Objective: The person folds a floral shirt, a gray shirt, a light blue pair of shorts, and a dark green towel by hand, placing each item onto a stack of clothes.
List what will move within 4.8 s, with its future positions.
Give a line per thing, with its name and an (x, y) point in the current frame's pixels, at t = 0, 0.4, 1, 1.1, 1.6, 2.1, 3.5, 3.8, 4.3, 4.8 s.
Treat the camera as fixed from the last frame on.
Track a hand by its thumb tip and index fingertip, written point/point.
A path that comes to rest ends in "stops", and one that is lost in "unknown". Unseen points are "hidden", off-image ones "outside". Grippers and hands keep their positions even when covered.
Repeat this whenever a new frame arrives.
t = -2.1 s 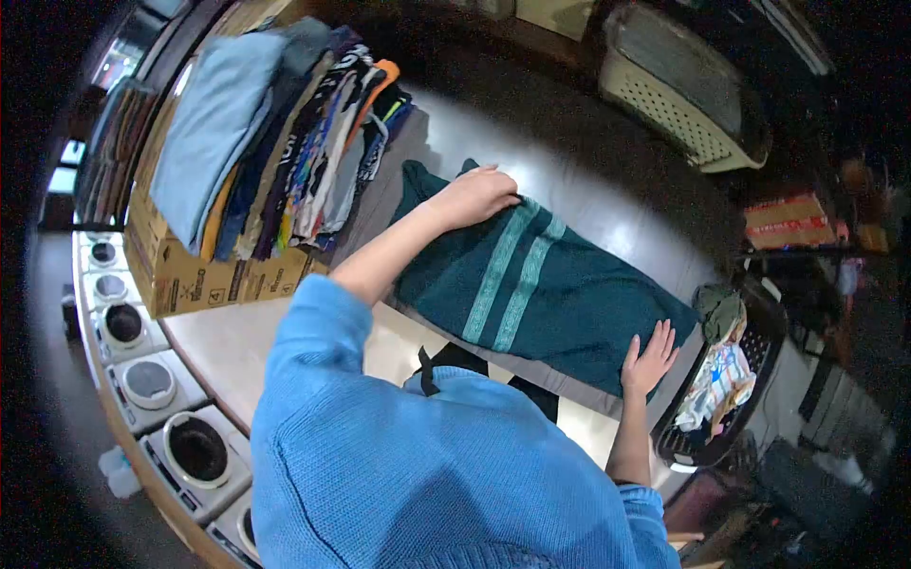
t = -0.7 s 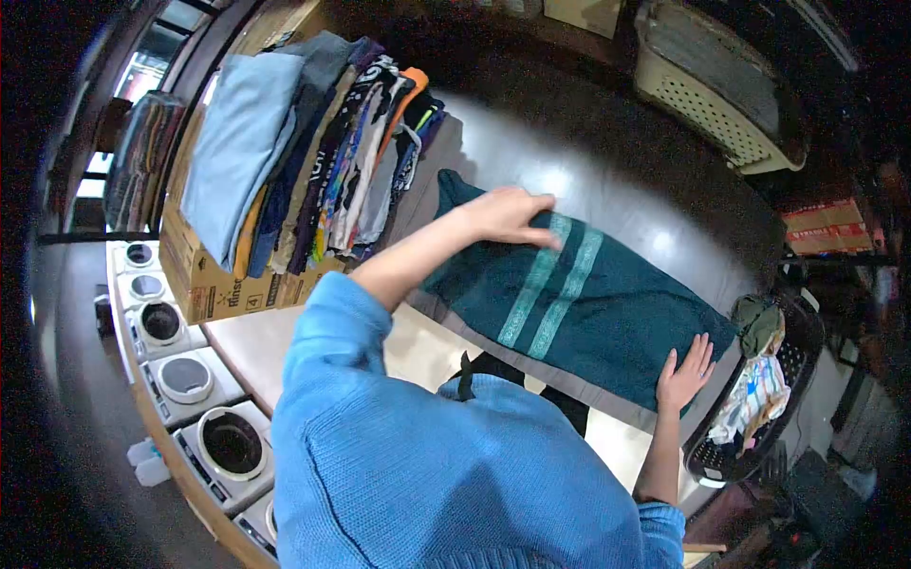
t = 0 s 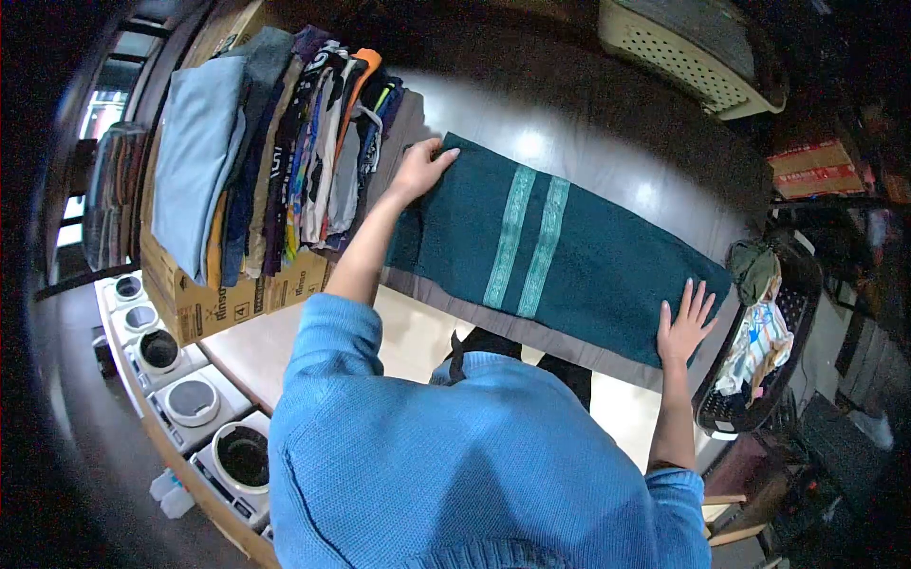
dark green garment with light stripes: (552, 253) (553, 256) (535, 261) (525, 271) (559, 265) (570, 281) (569, 301) (566, 285) (560, 270) (562, 275)
left hand: (456, 152)/(446, 153) (443, 238)/(412, 227) (424, 232)/(401, 221) (460, 243)/(440, 218) (428, 264)/(424, 268) (400, 262)/(384, 267) (514, 226)/(516, 213) (495, 191)/(507, 176) (474, 182)/(474, 182) (482, 155)/(463, 163)
right hand: (667, 302)/(691, 279) (670, 276)/(687, 250) (667, 289)/(684, 263) (666, 290)/(683, 264) (667, 291)/(684, 265) (671, 304)/(684, 273) (711, 350)/(731, 328) (669, 320)/(690, 299) (671, 319)/(691, 301) (698, 305)/(719, 294)

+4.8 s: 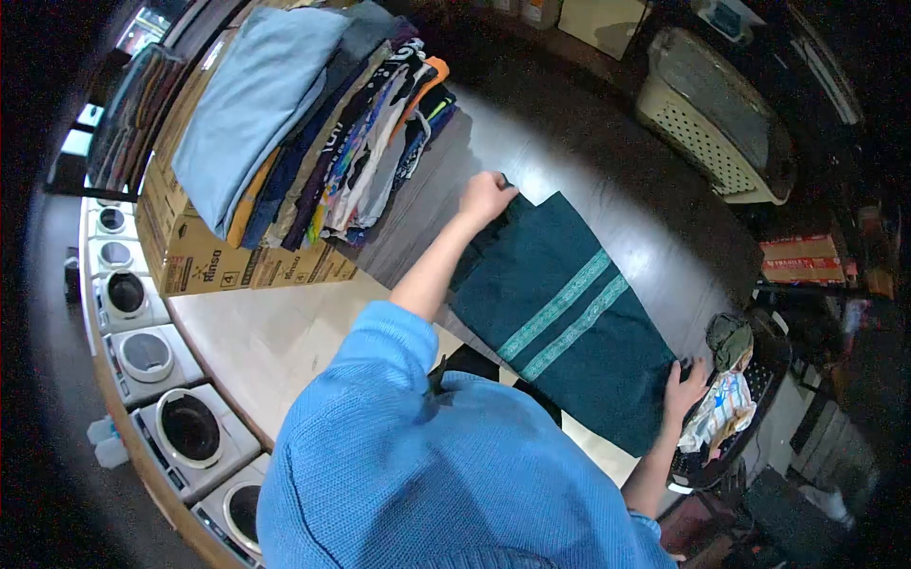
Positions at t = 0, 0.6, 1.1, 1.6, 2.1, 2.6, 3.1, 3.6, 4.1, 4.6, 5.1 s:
dark green garment with light stripes: (567, 316) (574, 310) (567, 307) (559, 302) (564, 297) (581, 296) (630, 334) (608, 317) (593, 291) (575, 284) (575, 292)
left hand: (520, 190)/(499, 194) (519, 182)/(500, 175) (510, 277)/(484, 245) (529, 267)/(534, 257) (530, 240)/(517, 234) (645, 329)/(646, 293) (581, 332)/(569, 294) (533, 255)/(548, 232) (487, 199)/(492, 197) (475, 160)/(458, 162) (485, 135)/(472, 113)
right hand: (678, 364)/(697, 357) (675, 366)/(695, 364) (592, 247)/(630, 230) (594, 309)/(619, 290) (589, 294)/(615, 276) (635, 300)/(635, 285) (780, 432)/(784, 422) (685, 334)/(692, 323) (545, 325)/(559, 317) (660, 289)/(665, 280) (675, 308)/(675, 305)

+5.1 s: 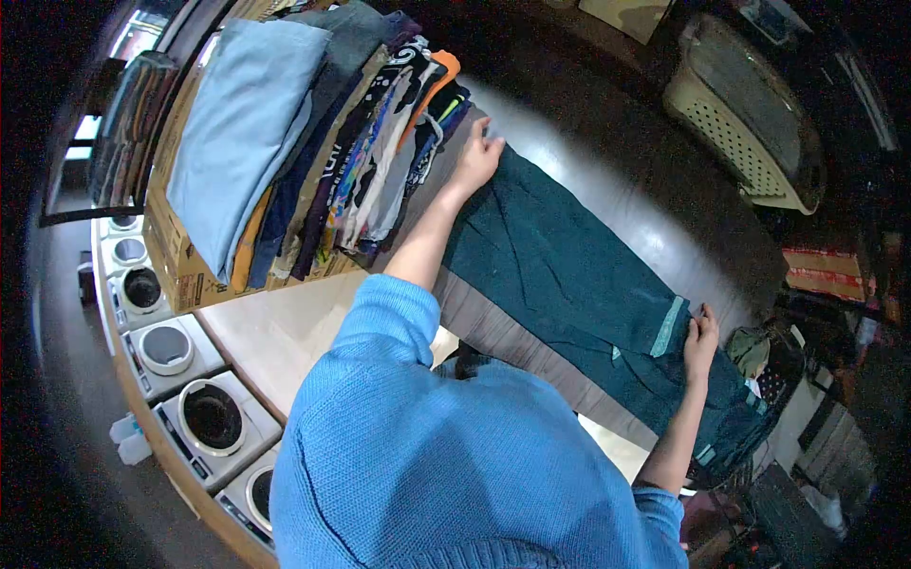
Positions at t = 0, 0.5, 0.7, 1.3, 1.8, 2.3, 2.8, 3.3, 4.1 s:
dark green garment with light stripes: (595, 290) (595, 292) (600, 288) (603, 294) (603, 294) (603, 294) (633, 331) (671, 378) (640, 338)
left hand: (502, 138)/(488, 112) (509, 141)/(483, 109) (518, 143)/(496, 106) (545, 233)/(540, 195) (528, 227)/(525, 189) (646, 339)/(654, 311) (640, 380)/(652, 357) (599, 320)/(594, 289) (578, 295)/(581, 263)
right hand: (695, 323)/(696, 319) (692, 308)/(697, 316) (662, 304)/(676, 317) (650, 305)/(670, 293) (674, 354)/(700, 339) (736, 441)/(743, 437) (738, 440)/(743, 435) (678, 366)/(664, 370) (656, 357)/(663, 353)

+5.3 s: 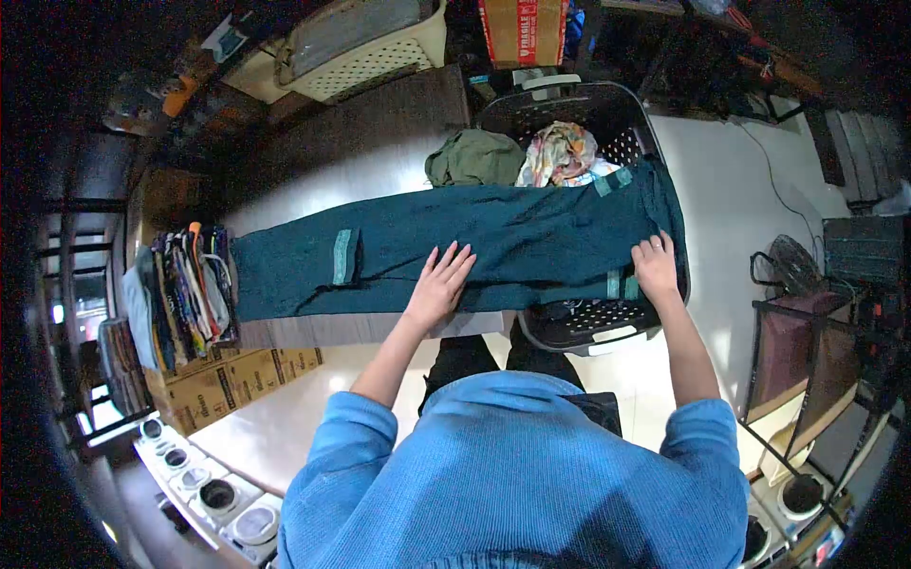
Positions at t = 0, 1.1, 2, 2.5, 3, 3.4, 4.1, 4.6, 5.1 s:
dark green garment with light stripes: (448, 245) (438, 256) (453, 253) (441, 257) (394, 250) (273, 321) (334, 263) (321, 273) (316, 277)
left hand: (460, 284)/(473, 256) (458, 256)/(450, 232) (484, 267)/(472, 235) unknown
right hand: (640, 260)/(639, 254) (624, 201)/(617, 173) (638, 235)/(639, 179) (626, 256)/(623, 246) (619, 256)/(618, 226) (272, 268)/(282, 239) (388, 181)/(396, 173) (412, 198)/(417, 191) (411, 218)/(417, 196)

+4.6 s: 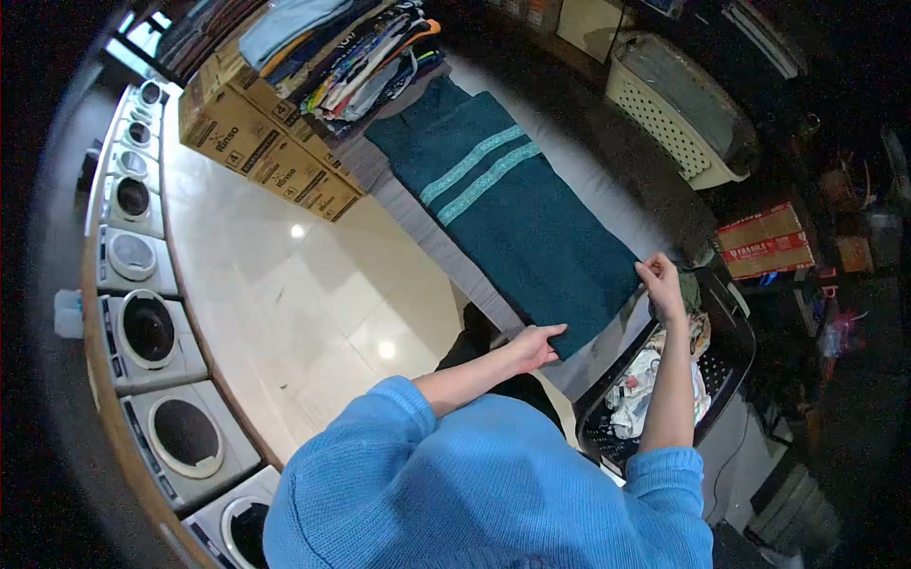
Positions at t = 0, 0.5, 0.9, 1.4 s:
dark green garment with light stripes: (510, 213) (503, 211) (500, 202) (402, 97)
left hand: (562, 327)/(569, 324) (536, 258)/(534, 253) (487, 179)/(486, 149) (482, 190)/(506, 198)
right hand: (636, 271)/(642, 271) (629, 285)/(648, 280) (595, 299)/(609, 310) (443, 65)/(462, 65)

